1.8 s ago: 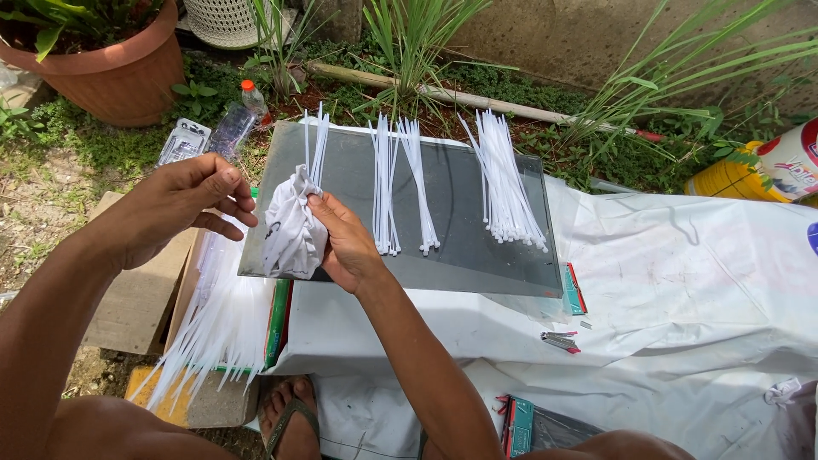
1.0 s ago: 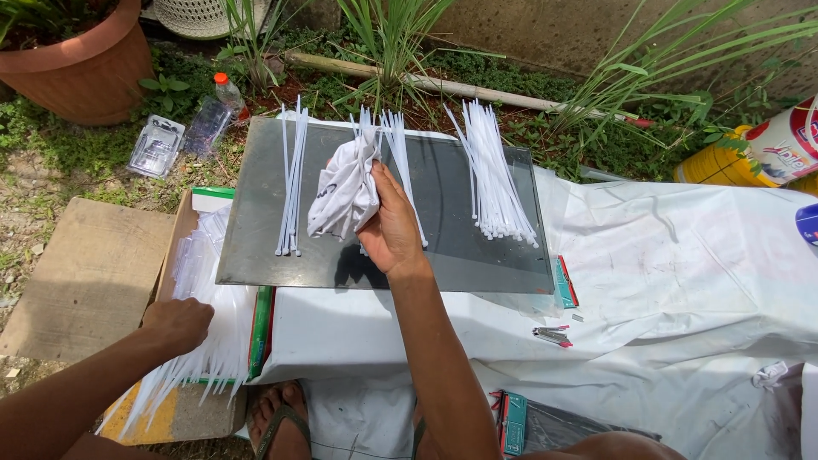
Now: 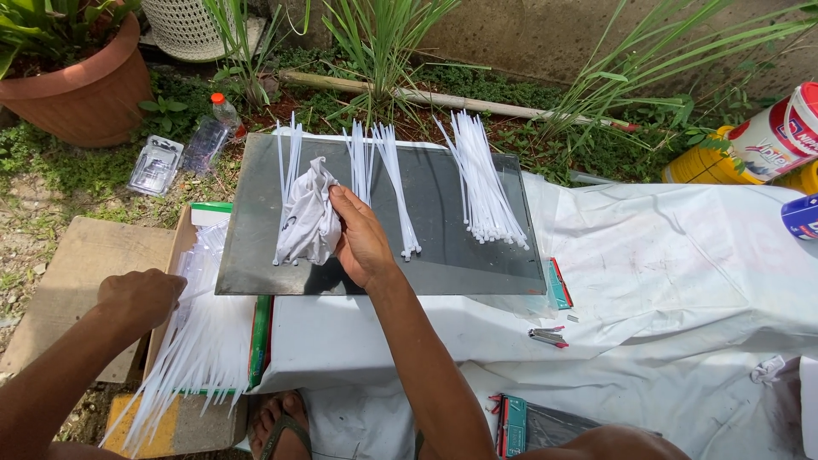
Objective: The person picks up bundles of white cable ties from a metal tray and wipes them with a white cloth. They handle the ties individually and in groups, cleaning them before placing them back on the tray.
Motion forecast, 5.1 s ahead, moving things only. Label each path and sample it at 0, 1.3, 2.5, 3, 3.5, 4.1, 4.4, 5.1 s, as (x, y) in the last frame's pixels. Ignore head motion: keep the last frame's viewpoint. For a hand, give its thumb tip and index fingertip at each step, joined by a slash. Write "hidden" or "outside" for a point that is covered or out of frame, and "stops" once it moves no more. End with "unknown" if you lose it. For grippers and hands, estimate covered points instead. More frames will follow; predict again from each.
white cloth: (308, 215) (309, 219) (311, 241) (277, 235) (340, 237) (245, 156) (221, 194) (241, 201)
white cable tie: (147, 304) (183, 178) (313, 237) (294, 241) (230, 200) (295, 142) (280, 184) (297, 199)
left hand: (171, 305)/(167, 304) (108, 211)/(110, 223) (255, 209)/(258, 178) (258, 208)/(256, 207) (124, 169)/(137, 169) (205, 181)/(202, 178) (247, 197)/(241, 196) (247, 200)/(242, 206)
right hand: (333, 190)/(320, 182) (338, 199)/(328, 191) (301, 220)/(299, 215) (266, 219)/(259, 214) (323, 225)/(327, 232) (261, 171)/(256, 127) (237, 205)/(225, 173) (262, 206)/(256, 191)

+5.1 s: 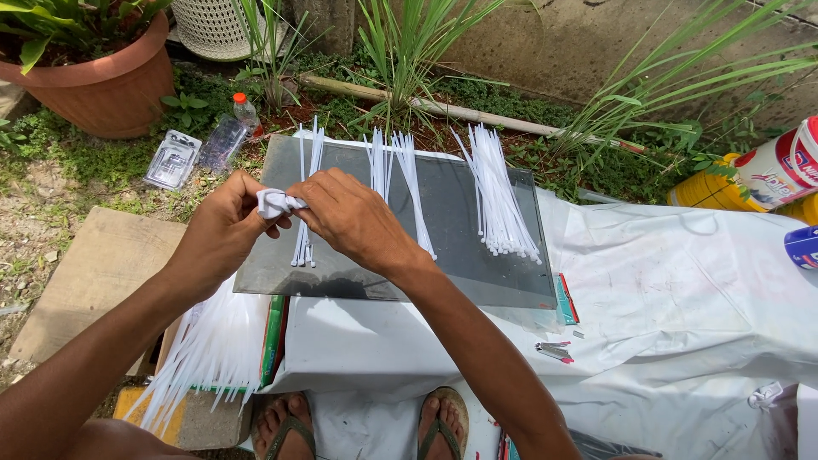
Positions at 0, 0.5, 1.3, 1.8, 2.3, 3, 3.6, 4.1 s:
white cloth: (276, 203) (376, 167) (330, 194) (531, 134) (348, 217) (343, 231) (358, 220) (344, 211)
white cable tie: (335, 204) (293, 173) (398, 116) (302, 171) (296, 192) stops
white cable tie: hidden hidden hidden hidden hidden hidden (161, 312) (213, 240)
left hand: (280, 202)/(274, 207) (198, 173)/(189, 175) (304, 231)/(294, 225) (255, 242)/(249, 243) (278, 256)/(275, 256) (217, 343)/(206, 329) (175, 311)/(152, 311) (199, 260)/(184, 266)
right hand: (296, 208)/(292, 194) (390, 173)/(392, 167) (332, 161)/(325, 156) (568, 101)/(555, 101) (344, 208)/(351, 208) (340, 204)/(347, 220) (367, 186)/(349, 192) (377, 186)/(357, 181)

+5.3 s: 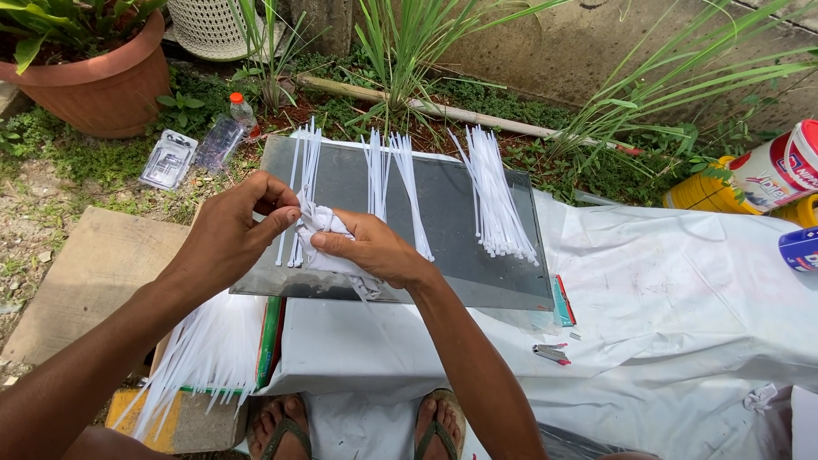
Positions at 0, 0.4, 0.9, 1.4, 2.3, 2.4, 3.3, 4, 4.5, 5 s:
white cloth: (325, 240) (331, 245) (405, 212) (371, 203) (348, 198) (369, 186) (318, 202) (514, 146) (494, 160) (395, 191)
white cable tie: (343, 262) (351, 262) (276, 171) (202, 78) (394, 147) (410, 148) (370, 147) (345, 201) (311, 175) (302, 196)
left hand: (295, 207)/(292, 203) (299, 226)/(300, 223) (168, 143)/(153, 141) (191, 160)/(168, 161) (310, 238)/(304, 237) (306, 242)/(300, 239) (297, 211)/(296, 214) (258, 245)/(252, 244) (261, 222)/(256, 227) (272, 251)/(264, 252)
right hand: (315, 236)/(311, 235) (311, 234)/(305, 237) (395, 214)/(386, 214) (399, 174)/(358, 169) (347, 179)/(337, 178) (366, 170)/(357, 172) (315, 204)/(307, 201) (533, 124)/(517, 123) (510, 136)/(497, 138) (395, 169)/(385, 172)

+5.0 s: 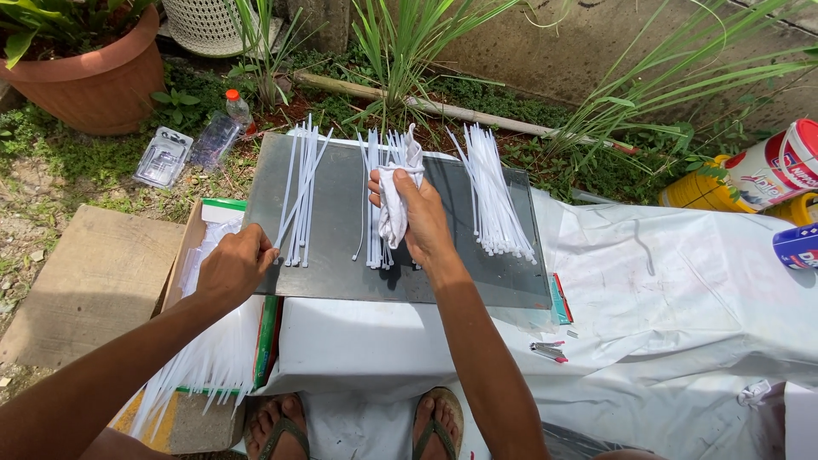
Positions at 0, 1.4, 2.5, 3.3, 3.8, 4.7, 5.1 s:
white cloth: (396, 189) (385, 213) (295, 230) (341, 211) (375, 184) (350, 211) (309, 196)
white cable tie: hidden (154, 367) (104, 159) (395, 153) (393, 159) (283, 158) (375, 136)
left hand: (272, 250)/(264, 250) (166, 339)/(176, 324) (206, 182)/(214, 204) (313, 245)/(311, 249) (306, 249)/(307, 256) (246, 184)/(258, 191) (294, 206)/(301, 220)
right hand: (396, 167)/(386, 170) (386, 186)/(371, 185) (300, 229)/(288, 229) (346, 182)/(336, 193) (381, 153)/(374, 170) (380, 197)/(371, 190) (298, 193)/(294, 196)

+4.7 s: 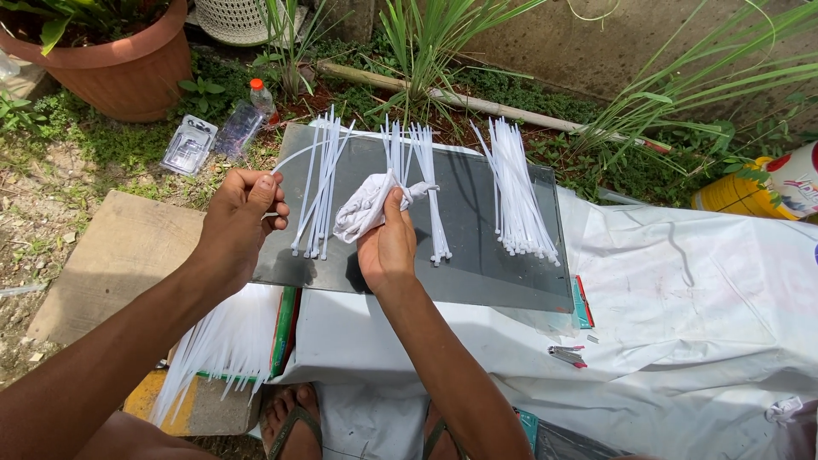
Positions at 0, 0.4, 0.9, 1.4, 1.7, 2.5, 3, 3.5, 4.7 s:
white cloth: (368, 204) (328, 189) (403, 171) (502, 151) (525, 157) (476, 169) (445, 179) (390, 208) (381, 212)
white cable tie: (304, 149) (398, 126) (416, 135) (388, 176) (322, 120) (309, 178) (316, 181) stops
white cable tie: hidden hidden hidden hidden hidden hidden hidden (198, 337) (179, 165)
left hand: (267, 174)/(278, 181) (314, 198)/(320, 213) (328, 221)/(333, 234) (280, 213)/(278, 209) (247, 201)/(245, 204) (287, 238)/(282, 241) (230, 341)/(209, 327) (218, 329)/(217, 323) (88, 204)/(76, 206)
right hand: (400, 191)/(391, 183) (318, 186)/(313, 188) (404, 146)/(397, 153) (520, 123)/(505, 128) (549, 130)/(533, 133) (492, 141)/(481, 146) (454, 152)/(442, 155) (389, 176)/(380, 188) (388, 185)/(372, 183)

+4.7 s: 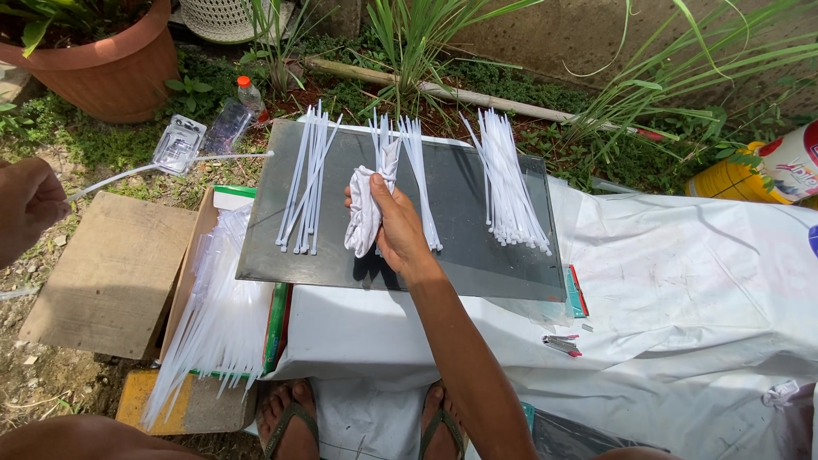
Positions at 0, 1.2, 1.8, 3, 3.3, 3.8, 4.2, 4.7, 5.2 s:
white cloth: (367, 204) (328, 204) (323, 209) (322, 194) (347, 191) (451, 153) (493, 148) (335, 186) (366, 183)
white cable tie: (164, 164) (358, 250) (360, 256) (350, 108) (402, 97) (392, 189) (334, 136) (316, 142) (320, 131)
left hand: (72, 206)/(60, 207) (300, 177)/(294, 177) (304, 201)/(300, 195) (313, 205)/(305, 204) (328, 227)/(322, 226) (312, 247)/(311, 245) (276, 214)/(270, 210) (309, 223)/(305, 219) (262, 221)/(255, 221)
right hand: (373, 177)/(357, 176) (320, 204)/(324, 219) (316, 207)/(321, 225) (317, 170)/(302, 166) (346, 158)/(325, 165) (476, 123)/(451, 123) (513, 126)/(494, 117) (322, 170)/(322, 161) (362, 168)/(372, 163)

